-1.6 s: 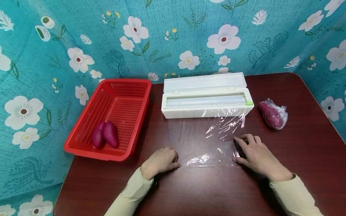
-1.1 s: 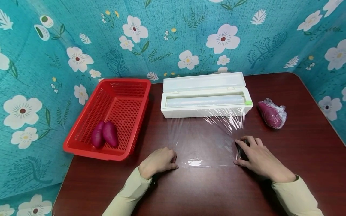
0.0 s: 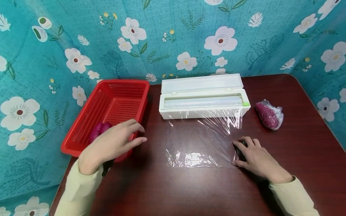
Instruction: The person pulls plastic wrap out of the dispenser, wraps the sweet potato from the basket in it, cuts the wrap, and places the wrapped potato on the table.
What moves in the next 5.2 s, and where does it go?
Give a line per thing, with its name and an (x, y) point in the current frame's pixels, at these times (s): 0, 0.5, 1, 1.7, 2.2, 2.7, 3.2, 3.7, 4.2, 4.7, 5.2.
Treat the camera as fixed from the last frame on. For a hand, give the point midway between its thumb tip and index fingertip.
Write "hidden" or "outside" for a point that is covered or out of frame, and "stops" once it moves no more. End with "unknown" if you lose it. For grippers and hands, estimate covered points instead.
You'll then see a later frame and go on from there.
purple sweet potato: (107, 128) (107, 128) (111, 136) (116, 135) (121, 136) (123, 133) (125, 131) (126, 129) (125, 120) (123, 113) (124, 108)
left hand: (148, 139) (121, 120) (111, 134) (120, 132) (128, 128) (130, 127) (131, 126) (133, 126) (131, 119) (128, 111) (129, 107)

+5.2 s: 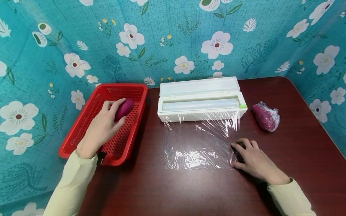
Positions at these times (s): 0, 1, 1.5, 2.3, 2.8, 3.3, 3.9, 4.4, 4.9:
purple sweet potato: (123, 110) (151, 117) (174, 122) (200, 135) (202, 137) (203, 138) (201, 139) (200, 138) (198, 139)
left hand: (128, 110) (156, 119) (177, 123) (204, 134) (205, 136) (206, 139) (205, 140) (202, 139) (180, 165)
right hand: (235, 154) (234, 154) (235, 154) (234, 154) (234, 154) (234, 153) (234, 151) (235, 151) (239, 160)

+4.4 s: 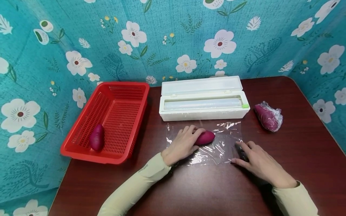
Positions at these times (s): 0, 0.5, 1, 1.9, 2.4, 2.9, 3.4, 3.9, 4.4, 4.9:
purple sweet potato: (202, 138) (199, 139) (199, 139) (199, 139) (199, 139) (198, 134) (198, 134) (199, 133) (199, 130) (198, 128)
clear plastic wrap sheet: (204, 145) (204, 144) (204, 143) (204, 142) (204, 138) (204, 132) (204, 132) (204, 131) (203, 129) (203, 128)
left hand: (204, 139) (182, 164) (177, 161) (174, 160) (173, 154) (178, 144) (176, 135) (178, 128) stops
right hand: (237, 151) (241, 160) (242, 159) (239, 160) (242, 153) (240, 143) (236, 133) (237, 125) (235, 123) (233, 123)

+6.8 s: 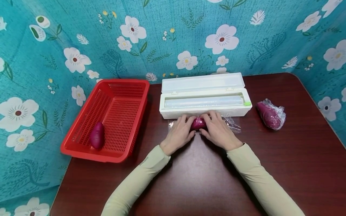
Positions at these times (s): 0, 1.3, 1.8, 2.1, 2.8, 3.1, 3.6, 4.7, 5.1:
purple sweet potato: (198, 124) (205, 123) (206, 124) (207, 125) stops
clear plastic wrap sheet: (202, 124) (210, 124) (229, 127) stops
green slide cutter: (248, 104) (248, 104) (248, 104) (248, 104) (248, 104) (248, 104) (249, 104) (245, 103) (234, 104)
left hand: (198, 124) (204, 121) (224, 111) (226, 109) (243, 103) (249, 103) (251, 104) (245, 106) (235, 106)
right hand: (204, 123) (243, 105) (249, 104) stops

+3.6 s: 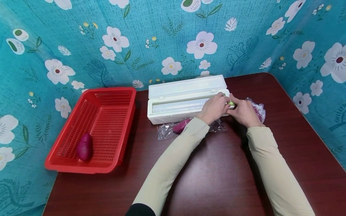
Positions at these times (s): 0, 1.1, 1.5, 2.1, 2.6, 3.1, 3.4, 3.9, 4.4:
green slide cutter: (231, 103) (227, 103) (217, 105) (213, 106) (191, 107) (190, 107) (189, 107) (187, 108) (167, 109)
left hand: (233, 104) (227, 105) (218, 106) (213, 107) (192, 109) (196, 107) (195, 107) (193, 107) (172, 109)
right hand: (230, 102) (231, 103) (230, 103) (230, 103) (229, 102) (228, 101) (226, 102) (227, 107) (228, 109)

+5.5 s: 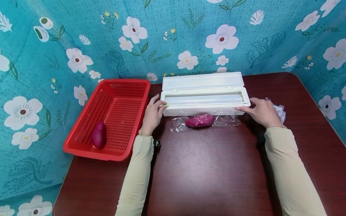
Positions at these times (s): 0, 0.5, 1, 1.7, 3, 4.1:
purple sweet potato: (200, 121) (200, 121) (200, 121) (204, 123) (204, 125) (205, 125)
clear plastic wrap sheet: (204, 121) (204, 121) (204, 121) (211, 122) (209, 125) (210, 126)
left hand: (169, 105) (166, 105) (168, 116) (186, 120) (208, 132) (209, 127)
right hand: (246, 106) (246, 108) (250, 113) (233, 117) (209, 131) (212, 127)

